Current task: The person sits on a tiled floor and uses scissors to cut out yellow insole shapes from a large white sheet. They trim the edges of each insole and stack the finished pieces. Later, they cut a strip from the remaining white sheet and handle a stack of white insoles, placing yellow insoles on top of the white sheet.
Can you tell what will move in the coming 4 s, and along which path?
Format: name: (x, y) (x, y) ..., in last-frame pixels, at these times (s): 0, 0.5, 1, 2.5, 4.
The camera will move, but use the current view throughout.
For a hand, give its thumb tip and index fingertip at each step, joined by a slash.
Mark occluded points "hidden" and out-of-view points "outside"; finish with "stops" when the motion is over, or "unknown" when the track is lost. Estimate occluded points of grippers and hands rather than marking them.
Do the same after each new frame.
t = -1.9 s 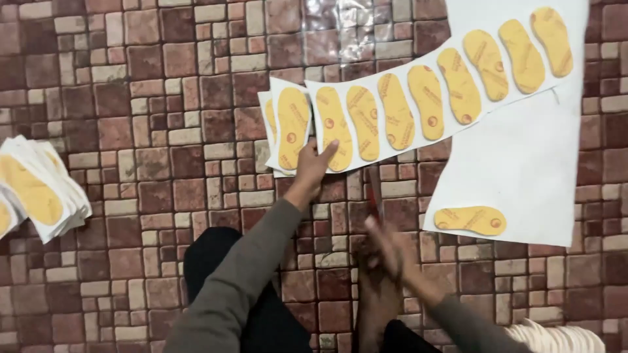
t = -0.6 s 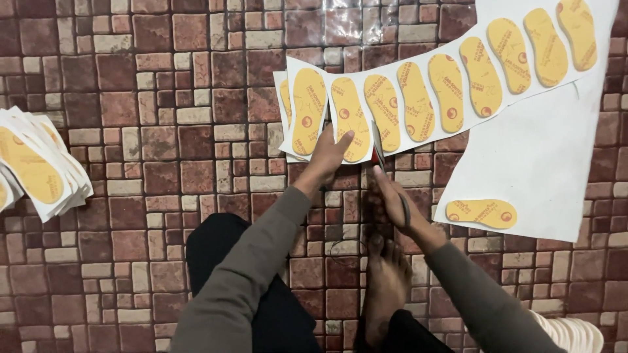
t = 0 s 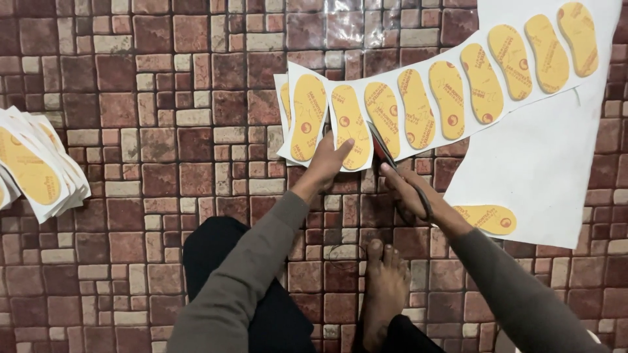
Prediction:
red-handled scissors: (389, 165) (386, 157) (383, 146) (393, 131) (378, 189)
white strip of yellow insoles: (463, 93) (463, 92) (463, 92) (483, 85) (451, 100)
yellow insole on white backing: hidden hidden hidden (308, 97) (301, 108)
left hand: (354, 136)/(349, 130) (352, 134)/(351, 131) (352, 136)/(351, 133) (313, 129)/(295, 113) (360, 129)/(349, 133)
right hand: (381, 156)/(397, 184) (358, 147)/(369, 181) (359, 136)/(368, 171) (373, 146)/(395, 150) (360, 183)/(357, 204)

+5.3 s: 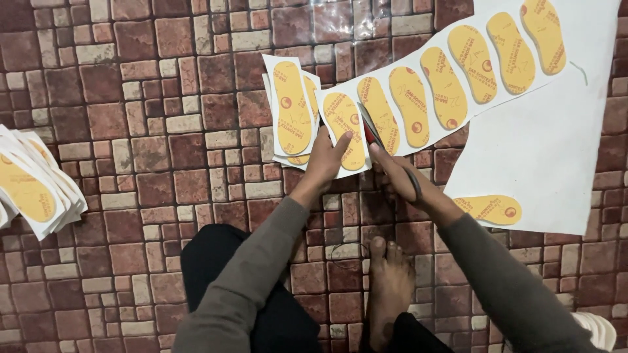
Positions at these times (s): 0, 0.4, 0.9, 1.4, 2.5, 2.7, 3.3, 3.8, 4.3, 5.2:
red-handled scissors: (378, 145) (379, 135) (382, 124) (390, 139) (367, 195) (370, 186) (379, 169) (384, 158) (380, 153) (372, 131)
white strip of yellow insoles: (444, 88) (444, 88) (464, 80) (464, 80) (425, 91) stops
yellow insole on white backing: hidden hidden (345, 132) (297, 100) (293, 106) stops
left hand: (350, 127)/(343, 128) (351, 132)/(345, 131) (349, 131)/(344, 128) (308, 115)/(276, 80) (357, 134)/(341, 124) (357, 132)/(339, 120) (355, 132)/(342, 122) (353, 133)/(344, 130) (353, 136)/(346, 132) (355, 137)/(351, 134)
right hand: (365, 139)/(376, 172) (362, 136)/(378, 164) (365, 123)/(384, 148) (374, 161)/(395, 152) (358, 206)/(345, 223) (360, 184)/(353, 212) (371, 168)/(369, 203) (367, 160)/(383, 193) (363, 157)/(382, 186) (339, 116)/(354, 166)

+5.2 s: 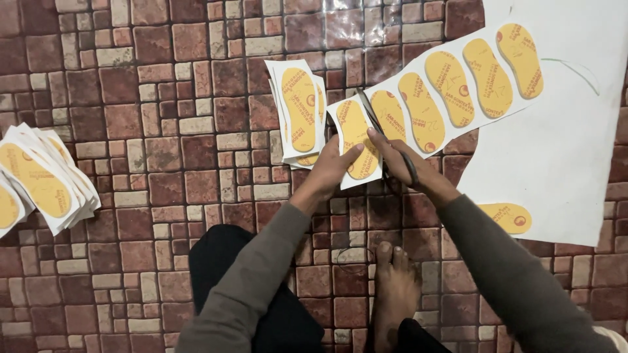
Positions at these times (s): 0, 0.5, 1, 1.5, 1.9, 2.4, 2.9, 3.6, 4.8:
red-handled scissors: (383, 135) (397, 140) (422, 169) (379, 202) (379, 202) (381, 192) (384, 173) (387, 159) (399, 140)
white strip of yellow insoles: (436, 102) (452, 91) (441, 108) (418, 110) (418, 111) (416, 111) (419, 111) (418, 113) (441, 110)
yellow insole on white backing: (356, 139) (307, 106) (303, 110) stops
left hand: (365, 141)/(361, 138) (302, 123)/(277, 91) (392, 157)/(392, 156) (362, 140)/(352, 140) (358, 141)/(351, 143) (360, 142)/(353, 141) (363, 144)/(357, 142) (358, 145)/(354, 143) (349, 129)/(337, 132)
right hand: (350, 120)/(363, 170) (381, 161)/(403, 153) (386, 190)/(407, 172) (360, 211)/(355, 228) (351, 202)/(357, 220) (364, 189)/(358, 216) (370, 166)/(365, 201) (378, 157)/(387, 188) (379, 140)/(394, 169)

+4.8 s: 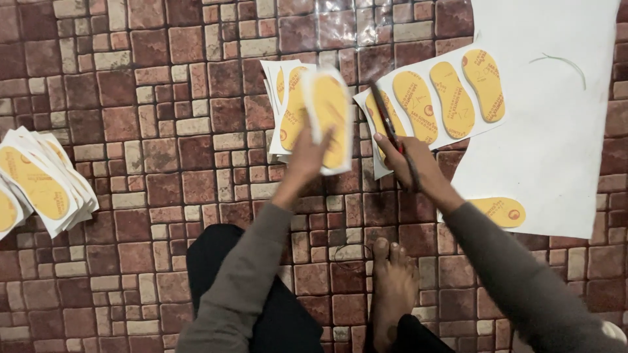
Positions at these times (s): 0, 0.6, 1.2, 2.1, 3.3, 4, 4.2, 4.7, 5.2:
red-handled scissors: (391, 135) (397, 138) (375, 194) (384, 175) (384, 155) (382, 144) (382, 139) (408, 141) (402, 143)
white strip of yellow insoles: (435, 105) (435, 105) (395, 111) (401, 121) (406, 131) (408, 135) (409, 135) (421, 128) (421, 128)
yellow insole on white backing: (331, 120) (250, 108) stops
yellow insole on white backing: hidden hidden hidden hidden hidden hidden (360, 147) (251, 81) (237, 115)
left hand: (343, 125)/(331, 129) (335, 129)/(314, 122) (361, 137)/(351, 136) (368, 141)/(359, 140) (369, 144)/(366, 144) (372, 146)/(368, 148) (371, 149)/(367, 149) (279, 114)/(257, 107) (337, 126)/(318, 117)
right hand: (373, 136)/(388, 164) (382, 161)/(398, 159) (357, 204)/(350, 224) (370, 176)/(364, 199) (367, 151)/(373, 188) (356, 137)/(363, 171) (353, 132)/(361, 164) (380, 151)/(396, 160) (385, 164)/(400, 162)

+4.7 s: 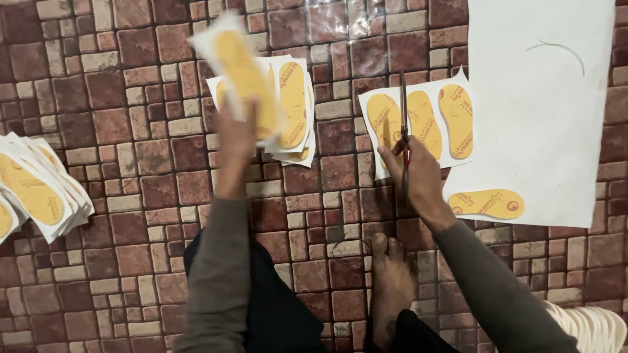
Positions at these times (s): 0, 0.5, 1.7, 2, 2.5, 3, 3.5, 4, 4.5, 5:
red-handled scissors: (404, 137) (399, 139) (370, 173) (373, 169) (373, 159) (374, 149) (377, 139) (392, 136) (390, 153) (414, 146)
white strip of yellow insoles: (420, 125) (420, 125) (376, 121) (378, 123) (379, 124) (380, 128) (384, 132) (407, 137) (407, 137) (401, 128)
yellow insole on white backing: (243, 80) (230, 115) (230, 115) (230, 115) (230, 115) (230, 115) (230, 115) (230, 115) (230, 115) hidden
yellow insole on white backing: hidden hidden hidden hidden hidden hidden hidden (352, 129) (215, 109) (220, 117)
left hand: (273, 113)/(251, 106) (332, 124)/(313, 115) (353, 132)/(349, 138) (356, 135)/(352, 142) (358, 135)/(355, 142) (358, 137)/(355, 143) (359, 140)/(357, 143) (360, 145)/(359, 146) (235, 124)/(221, 126) (405, 153)/(379, 151)
right hand: (377, 149)/(393, 157) (382, 162)/(398, 159) (364, 185)/(362, 215) (359, 174)/(354, 207) (351, 148)/(352, 162) (364, 144)/(360, 177) (359, 131)/(367, 168) (376, 133)/(387, 164) (373, 176)/(396, 167) (381, 168)/(401, 164)

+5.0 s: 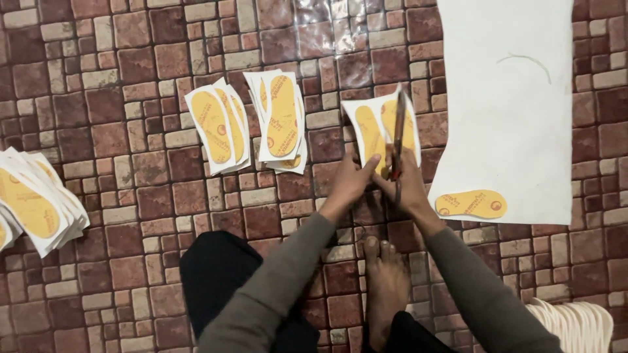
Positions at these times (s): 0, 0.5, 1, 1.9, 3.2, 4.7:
red-handled scissors: (396, 147) (378, 196) (397, 170) (396, 159) (392, 134) (406, 146)
white strip of yellow insoles: (384, 130) (381, 114) (381, 110) (380, 125) (396, 127) hidden
yellow insole on white backing: hidden hidden hidden hidden (367, 136) (382, 126)
left hand: (388, 152)/(364, 154) (373, 128)/(368, 134) (371, 125)/(370, 128) (370, 137)/(364, 137) (368, 144)/(367, 148) (383, 142)/(369, 135)
right hand: (367, 169)/(386, 164) (361, 213)/(353, 228) (389, 170)/(388, 204) (383, 160)/(378, 184) (362, 128)/(365, 161) (392, 166)/(407, 144)

